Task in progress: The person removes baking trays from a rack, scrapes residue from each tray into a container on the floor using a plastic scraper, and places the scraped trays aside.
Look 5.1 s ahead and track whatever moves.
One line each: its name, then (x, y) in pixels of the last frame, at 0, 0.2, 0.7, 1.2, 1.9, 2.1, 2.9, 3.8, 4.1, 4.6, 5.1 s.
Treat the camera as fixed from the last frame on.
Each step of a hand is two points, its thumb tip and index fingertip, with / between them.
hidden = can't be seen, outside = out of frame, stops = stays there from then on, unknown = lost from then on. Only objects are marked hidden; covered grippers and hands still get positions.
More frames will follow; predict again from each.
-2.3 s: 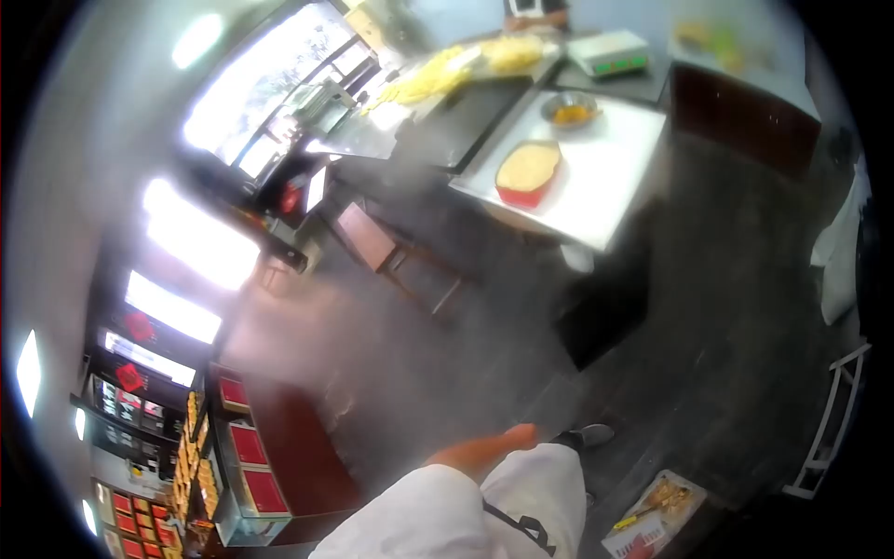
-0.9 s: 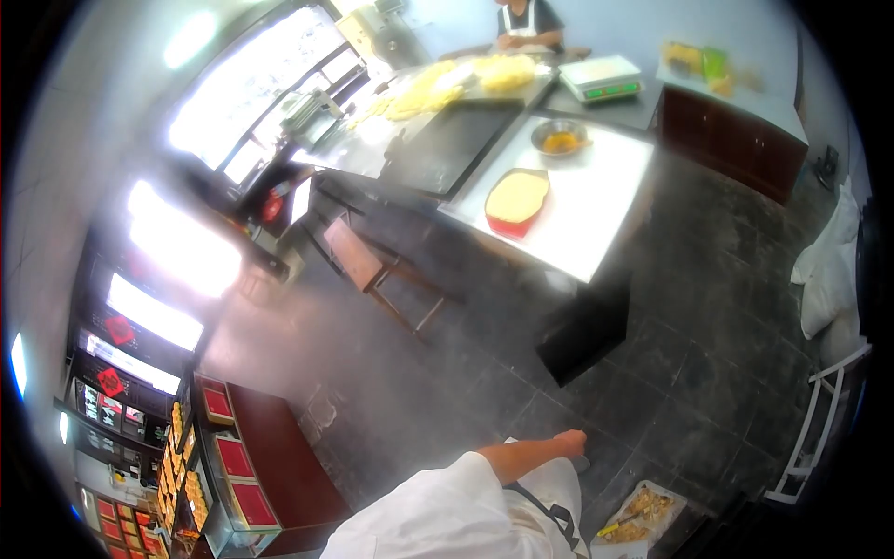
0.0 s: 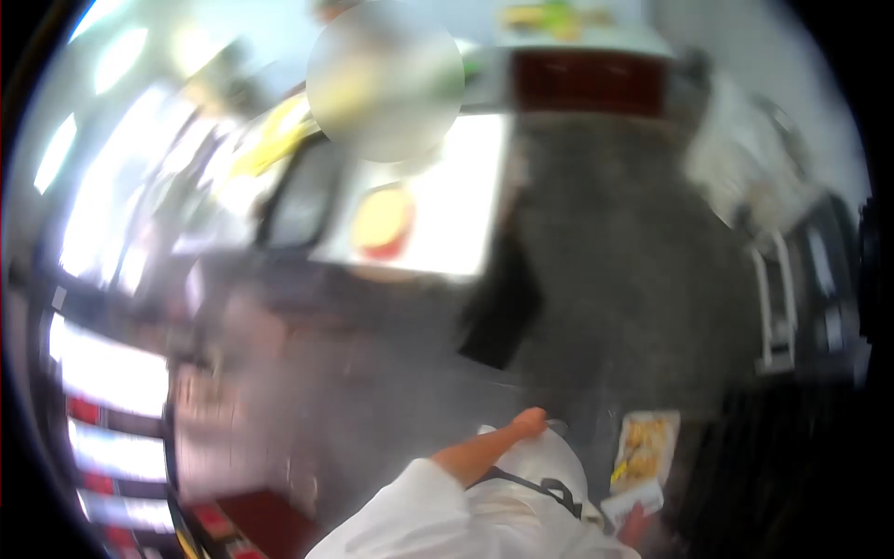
white plastic scraper: (631, 504) (625, 519) outside outside (778, 519) (782, 517) hidden (633, 485) (615, 503) (644, 507) (635, 493)
black baking tray: (789, 468) (789, 468) (789, 468) (789, 468) (787, 473) (788, 469) (802, 464) (585, 425) (580, 457) (582, 471) (581, 480)
left hand: (543, 425)/(541, 422) (570, 437)/(572, 433) (681, 496)/(675, 493) (775, 433)/(769, 420) (835, 386)/(829, 391) (834, 388)/(829, 391) (798, 448)/(800, 427) (539, 483)/(544, 448) (563, 496)/(567, 471) (591, 513)/(591, 496) (596, 528)/(601, 509)
right hand: (638, 502)/(641, 497) (628, 522)/(628, 524) outside outside unknown

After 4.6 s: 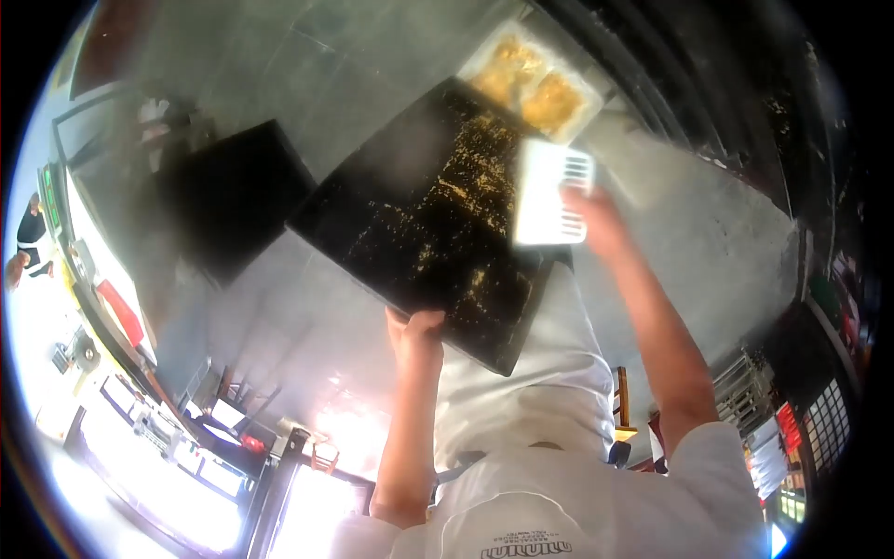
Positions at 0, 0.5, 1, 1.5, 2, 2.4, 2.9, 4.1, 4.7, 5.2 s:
white plastic scraper: (553, 193) (535, 171) (548, 233) (509, 312) (551, 198) (538, 268) (547, 221) (435, 243) (379, 235) (350, 234)
black baking tray: (436, 217) (447, 228) (455, 230) (469, 216) (450, 210) (460, 208) (450, 206) (452, 206) stops
left hand: (432, 315)/(413, 283) (460, 335)/(439, 295) (462, 328)/(446, 292) (478, 314)/(457, 276) (482, 305)/(463, 277) (485, 294)/(461, 262) (485, 293)/(458, 258) (465, 313)/(435, 272) (469, 312)/(440, 283) (469, 318)/(444, 286)
right hand: (561, 191)/(555, 190) (530, 166)/(528, 160) (549, 229)/(550, 225) (528, 332)/(529, 322) (561, 202)/(559, 193) (553, 273)/(553, 265) (556, 222)/(555, 213) (471, 267)/(470, 259) (413, 261)/(419, 251) (394, 258)/(396, 246)

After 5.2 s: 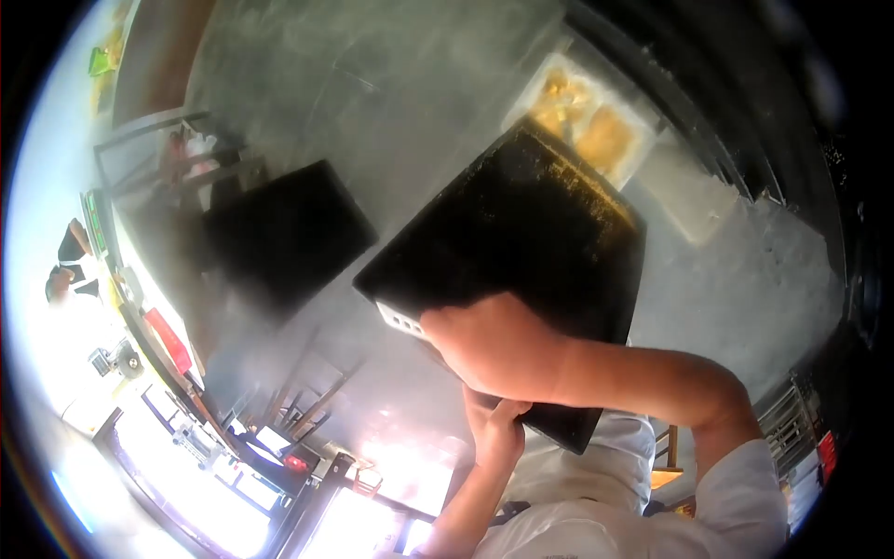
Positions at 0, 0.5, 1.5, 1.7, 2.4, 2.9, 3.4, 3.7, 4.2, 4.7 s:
white plastic scraper: (402, 321) (432, 308) (420, 279) (449, 249) (509, 217) (530, 141) (536, 151) (544, 137) (548, 220) (578, 157)
black baking tray: (514, 266) (523, 268) (531, 264) (533, 264) (536, 266) (530, 266) (523, 273) (524, 265) (522, 257) (527, 249)
left hand: (522, 397)/(499, 363) (526, 393)/(501, 361) (538, 374)/(512, 344) (538, 388)/(515, 355) (536, 408)/(520, 366) (524, 414)/(520, 399) (516, 433)/(506, 404) (527, 406)/(515, 382) (530, 400)/(510, 368) (546, 385)/(522, 354)
right hand: (448, 346)/(450, 335) (475, 334)/(475, 320) (454, 306)/(455, 289) (471, 281)/(472, 269) (534, 241)/(531, 232) (538, 154)/(537, 154) (544, 160)/(540, 154) (556, 155)/(553, 151) (570, 237)/(568, 233) (594, 175)/(592, 171)

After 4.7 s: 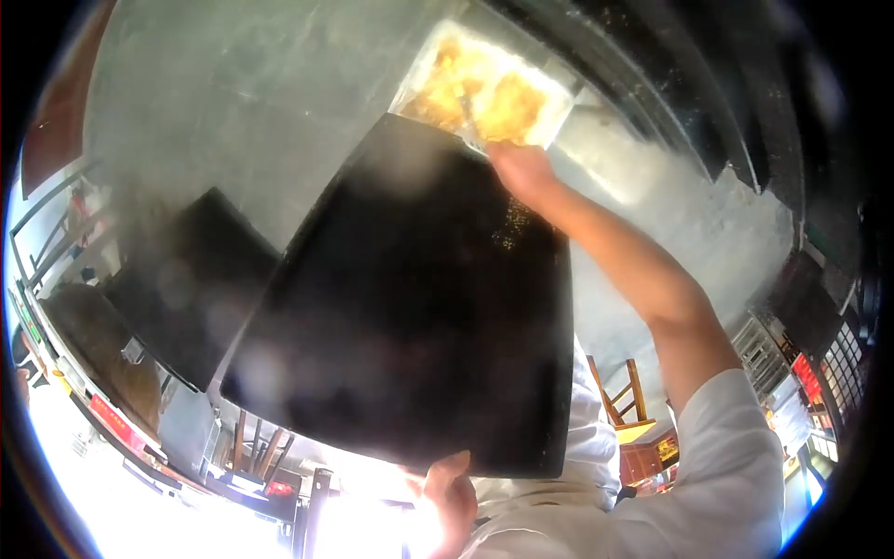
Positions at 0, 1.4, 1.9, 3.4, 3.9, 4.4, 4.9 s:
white plastic scraper: (478, 144) (482, 206) (484, 170) (464, 139) (411, 144) (412, 154) (471, 178)
black baking tray: (416, 296) (404, 285) (398, 292) (411, 297) (416, 301) (407, 306) (394, 337)
left hand: (466, 464)/(433, 427) (443, 439)/(400, 398) (435, 439)/(401, 416) (451, 451)/(426, 424) (458, 441)/(427, 411) (450, 439)/(418, 407) (413, 464)/(379, 426)
right hand: (500, 163)/(497, 159) (509, 220)/(504, 214) (510, 190)/(509, 186) (484, 155)/(478, 151) (430, 152)/(426, 151) (422, 161)/(417, 158) (481, 179)/(481, 169)

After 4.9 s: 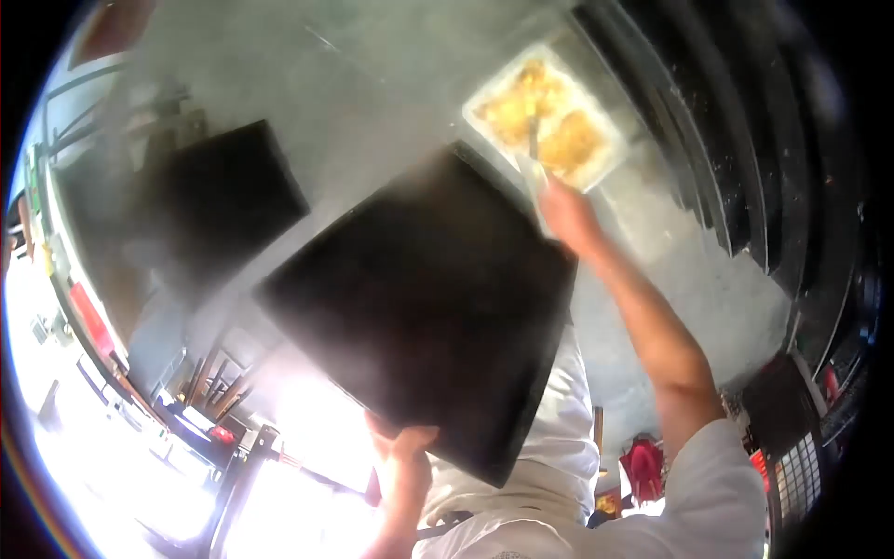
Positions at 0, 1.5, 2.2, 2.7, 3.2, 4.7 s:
white plastic scraper: (535, 190) (383, 278) (359, 285) (592, 442) (661, 436) (605, 445)
black baking tray: (433, 307) (227, 211) stops
left hand: (426, 430)/(397, 387) (173, 261)/(160, 255) (235, 277)/(234, 264) unknown
right hand: (543, 194)/(545, 185) (385, 279)/(392, 264) (361, 292)/(373, 281) (604, 461)/(610, 436) (666, 448)/(666, 436) (613, 454)/(615, 439)

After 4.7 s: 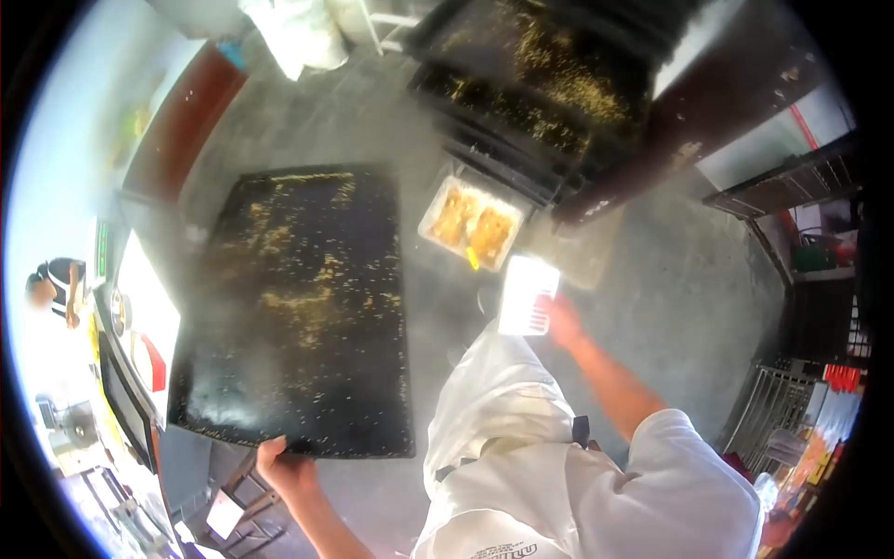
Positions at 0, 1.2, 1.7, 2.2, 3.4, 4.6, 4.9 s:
white plastic scraper: (528, 296) (457, 241) (422, 244) (400, 257) (444, 262) (479, 288) (500, 279)
black baking tray: (300, 310) (427, 254) (421, 255) (427, 251) (440, 248) (445, 247) (447, 243)
left hand: (278, 443)/(273, 417) (440, 312)/(434, 308) (436, 307)/(435, 304) (445, 305)/(447, 304) (453, 309)/(452, 305) (438, 306)/(436, 301) (439, 305)/(436, 299)
right hand: (537, 298)/(534, 293) (454, 233)/(454, 230) (422, 236)/(423, 235) (409, 267)/(409, 261) (461, 267)/(459, 262) (484, 282)/(482, 286) (501, 272)/(502, 272)

